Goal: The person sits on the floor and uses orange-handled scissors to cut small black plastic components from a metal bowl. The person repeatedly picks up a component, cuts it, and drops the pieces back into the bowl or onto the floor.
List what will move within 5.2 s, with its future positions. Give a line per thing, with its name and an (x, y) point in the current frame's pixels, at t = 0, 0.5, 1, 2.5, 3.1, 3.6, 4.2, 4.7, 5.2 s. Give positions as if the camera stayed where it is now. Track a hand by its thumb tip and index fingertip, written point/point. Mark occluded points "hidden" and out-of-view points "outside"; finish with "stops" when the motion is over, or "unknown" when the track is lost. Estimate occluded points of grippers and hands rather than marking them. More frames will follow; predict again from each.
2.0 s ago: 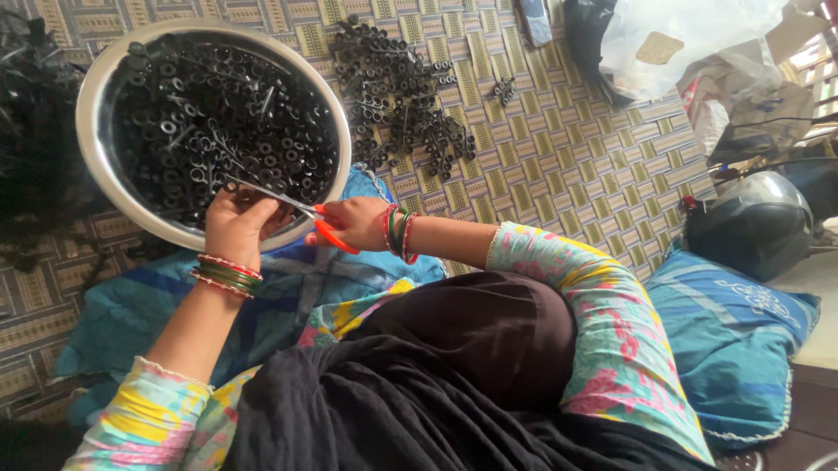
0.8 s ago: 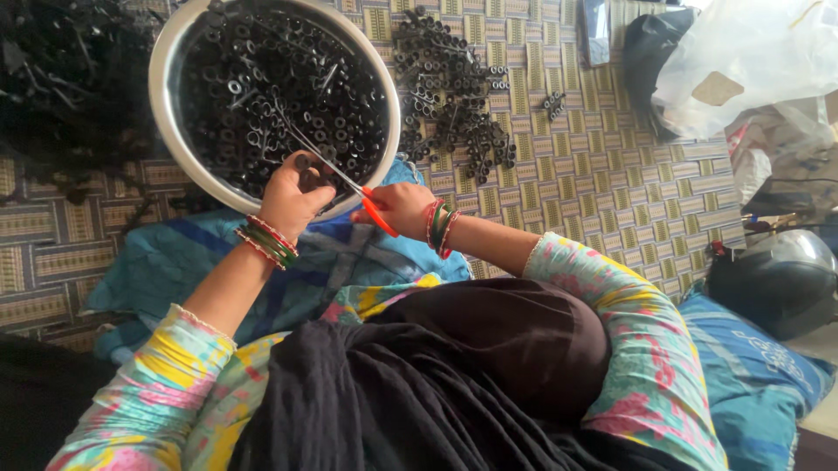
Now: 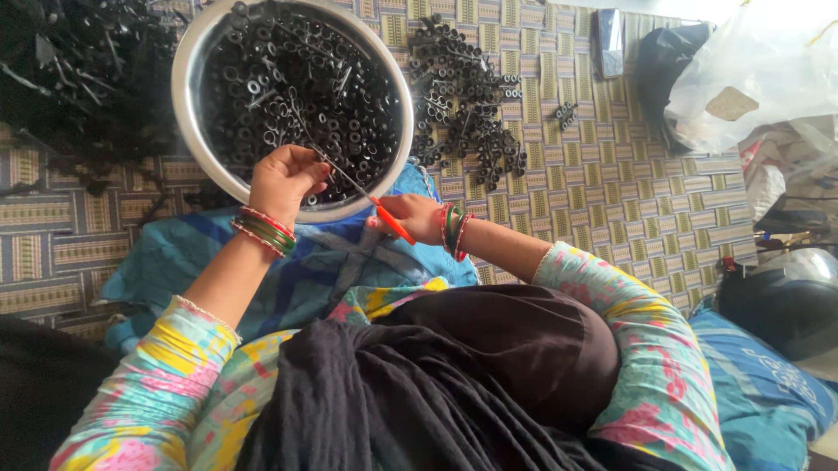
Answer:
orange-handled scissors: (368, 196) (354, 198) (352, 195) (367, 170) (363, 138) (358, 145) (356, 183) (359, 189) (362, 190)
black plastic ring cluster: hidden hidden hidden hidden (353, 161) (341, 174) (292, 139) (306, 160) (317, 169)
left hand: (327, 159)/(321, 154) (324, 166)/(317, 160) (334, 177)/(331, 166) (301, 119)/(275, 99) (353, 158)/(351, 156) (349, 191)/(350, 163) (309, 143)/(301, 130) (330, 167)/(325, 151) (338, 184)/(333, 166)
right hand: (370, 220)/(388, 225) (352, 223)/(373, 230) (348, 214)/(363, 231) (361, 196)/(365, 209) (344, 184)/(348, 154) (344, 191)/(346, 176) (354, 211)/(366, 189) (357, 221)/(375, 218) (358, 218)/(381, 219)

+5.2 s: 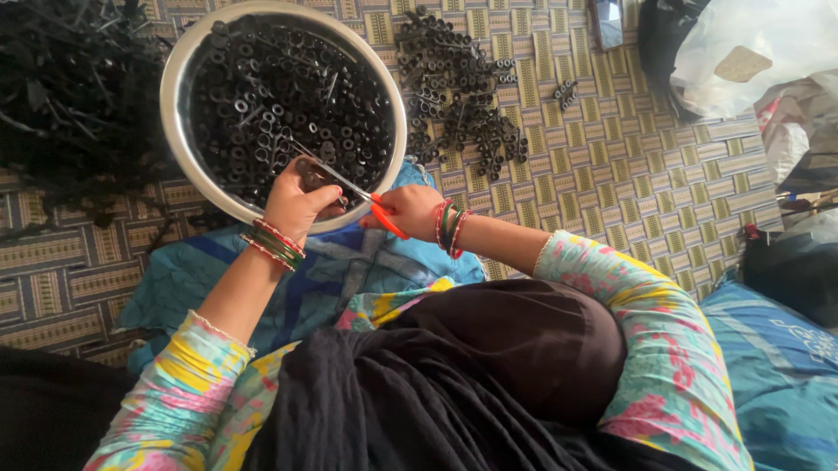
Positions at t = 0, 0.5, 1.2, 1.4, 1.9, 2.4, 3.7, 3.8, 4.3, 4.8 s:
orange-handled scissors: (363, 194) (371, 188) (366, 197) (367, 193) (367, 198) (368, 198) (368, 181) (362, 176) (352, 161) (346, 176)
black plastic ring cluster: hidden hidden hidden hidden hidden hidden (267, 158) (270, 165) (337, 213) (290, 181)
left hand: (338, 190)/(331, 173) (321, 185)/(324, 170) (330, 172)/(324, 167) (337, 176)/(330, 167) (334, 172)/(333, 172) (340, 182)/(337, 182) (288, 166)/(266, 140) (294, 169)/(275, 162) (349, 228)/(338, 195) (301, 192)/(302, 177)
right hand: (361, 222)/(384, 221) (368, 210)/(390, 228) (368, 228)/(390, 228) (369, 215)/(384, 229) (369, 220)/(387, 232) (371, 222)/(391, 233) (362, 202)/(381, 225) (356, 205)/(370, 221) (340, 206)/(355, 200) (339, 205)/(363, 212)

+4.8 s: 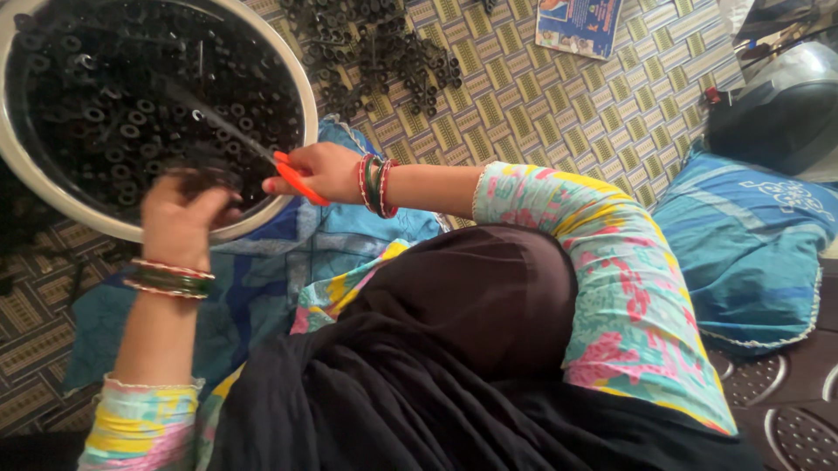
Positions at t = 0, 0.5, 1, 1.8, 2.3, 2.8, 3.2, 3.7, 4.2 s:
orange-handled scissors: (267, 157) (261, 187) (262, 190) (267, 183) (269, 193) (270, 194) (273, 193) (278, 189) (291, 189)
black plastic ring cluster: (207, 181) (193, 185) (203, 189) (202, 185) (192, 177) (203, 182) (205, 183) (218, 184) (247, 194)
left hand: (225, 189)/(219, 172) (219, 183)/(203, 165) (234, 192)/(218, 172) (223, 191)/(213, 177) (195, 176)/(180, 170) (213, 181)/(198, 178) (222, 184)/(208, 177) (229, 183)/(222, 176) (251, 196)/(241, 185)
right hand: (269, 192)/(302, 191) (275, 212)/(296, 200) (273, 219)/(305, 212) (271, 210)/(317, 215) (280, 227)/(310, 215) (279, 228)/(311, 218) (281, 225)/(310, 220) (288, 222)/(315, 211) (299, 218)/(338, 213)

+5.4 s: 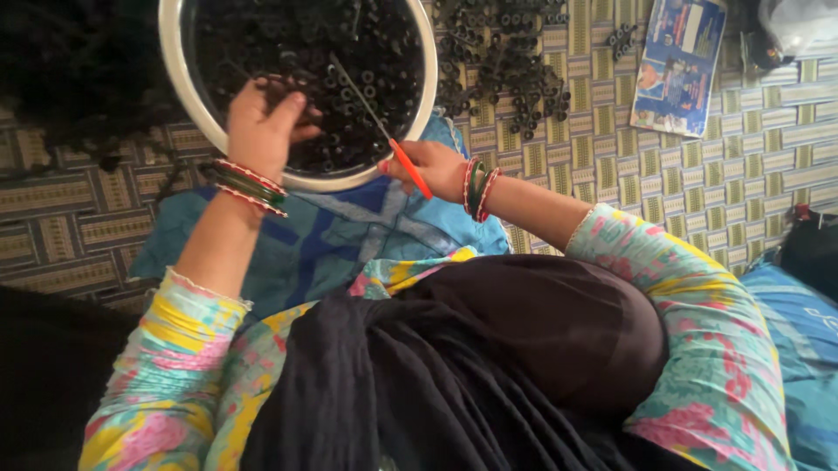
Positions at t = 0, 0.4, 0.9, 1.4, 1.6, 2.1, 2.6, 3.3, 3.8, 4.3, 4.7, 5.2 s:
orange-handled scissors: (385, 133) (380, 146) (377, 152) (379, 152) (383, 144) (376, 154) (380, 158) (393, 147) (394, 148) (394, 148) (393, 142) (387, 129)
black plastic ring cluster: (284, 94) (327, 118) (330, 131) (337, 137) (318, 131) (327, 128) (309, 116) hidden hidden hidden hidden hidden
left hand: (304, 92)/(298, 86) (349, 122)/(341, 103) (351, 141)/(344, 120) (353, 155)/(353, 138) (339, 145)/(341, 130) (339, 126)/(333, 120) (315, 112)/(309, 110) unknown
right hand: (383, 167)/(395, 176) (378, 181)/(407, 174) (373, 185)/(402, 184) (377, 183)/(401, 182) (382, 176)/(416, 185) (377, 185)/(399, 183) (381, 187)/(405, 194) (397, 174)/(413, 192) (398, 174)/(416, 192) (395, 173)/(416, 193) (394, 166)/(406, 185) (389, 167)/(394, 176)

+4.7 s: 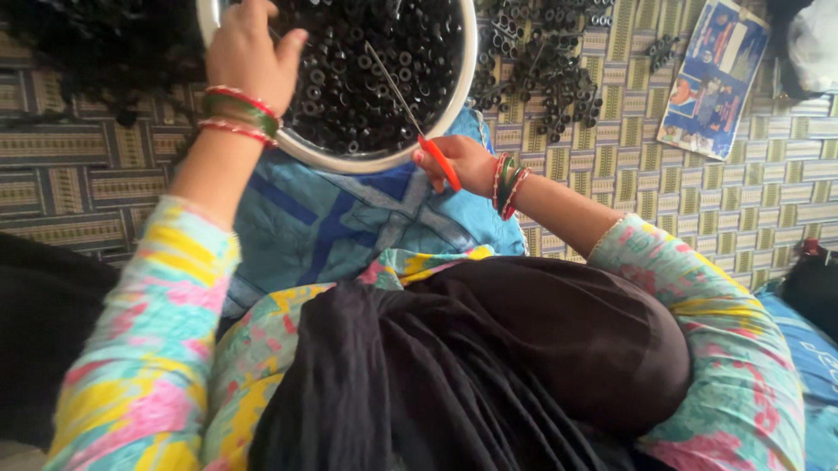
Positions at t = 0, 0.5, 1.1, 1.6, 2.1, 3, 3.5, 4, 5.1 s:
orange-handled scissors: (416, 128) (412, 115) (404, 128) (402, 142) (404, 137) (399, 139) (403, 140) (405, 140) (423, 122)
black plastic ring cluster: hidden (226, 37) (346, 89) (360, 119) (366, 125) (359, 115) (374, 121) (379, 133) hidden
left hand: (307, 21)/outside (247, 33)/outside (369, 105)/(360, 85) (376, 134)/(372, 119) (381, 145)/(376, 134) (373, 116)/(365, 107) (382, 129)/(378, 117) (387, 143)/(383, 130) (329, 112)/(316, 93)
right hand: (415, 154)/(424, 174) (410, 154)/(413, 163) (402, 168)/(427, 150) (399, 182)/(418, 157) (400, 176)/(416, 153) (399, 181)/(416, 168) (405, 176)/(406, 162) (406, 174)/(413, 181) (415, 155)/(426, 169)

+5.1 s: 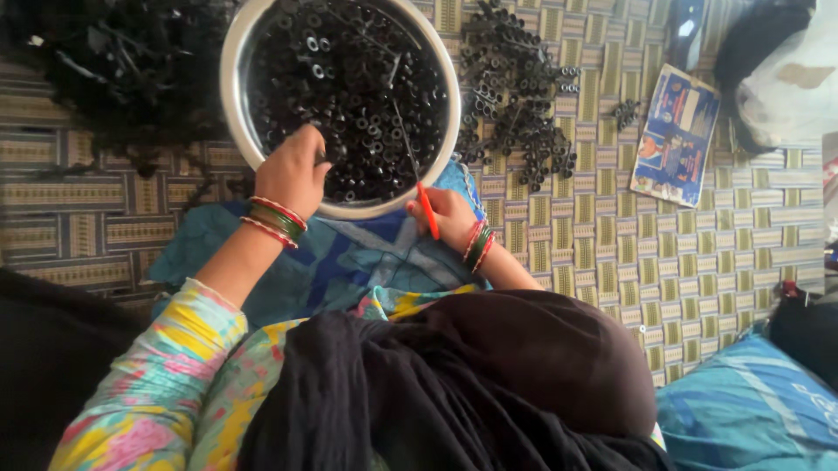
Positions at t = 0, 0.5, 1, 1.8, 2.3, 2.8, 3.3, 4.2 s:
orange-handled scissors: (415, 174) (398, 192) (399, 195) (400, 194) (401, 192) (396, 197) (399, 194) (410, 186)
black plastic ring cluster: (322, 153) (344, 157) (352, 166) (357, 178) (360, 158) (361, 168) (371, 185) hidden
left hand: (329, 165)/(317, 149) (367, 169)/(353, 146) (373, 183)/(362, 165) (370, 193)/(380, 188) (364, 164)/(358, 158) (370, 176)/(361, 170) (374, 189)/(366, 182) (410, 47)/outside
right hand: (408, 203)/(418, 217) (397, 226)/(415, 209) (396, 229)/(419, 220) (399, 227)/(418, 223) (399, 227)/(410, 204) (396, 233)/(414, 227) (400, 229)/(411, 232) (404, 212)/(412, 228)

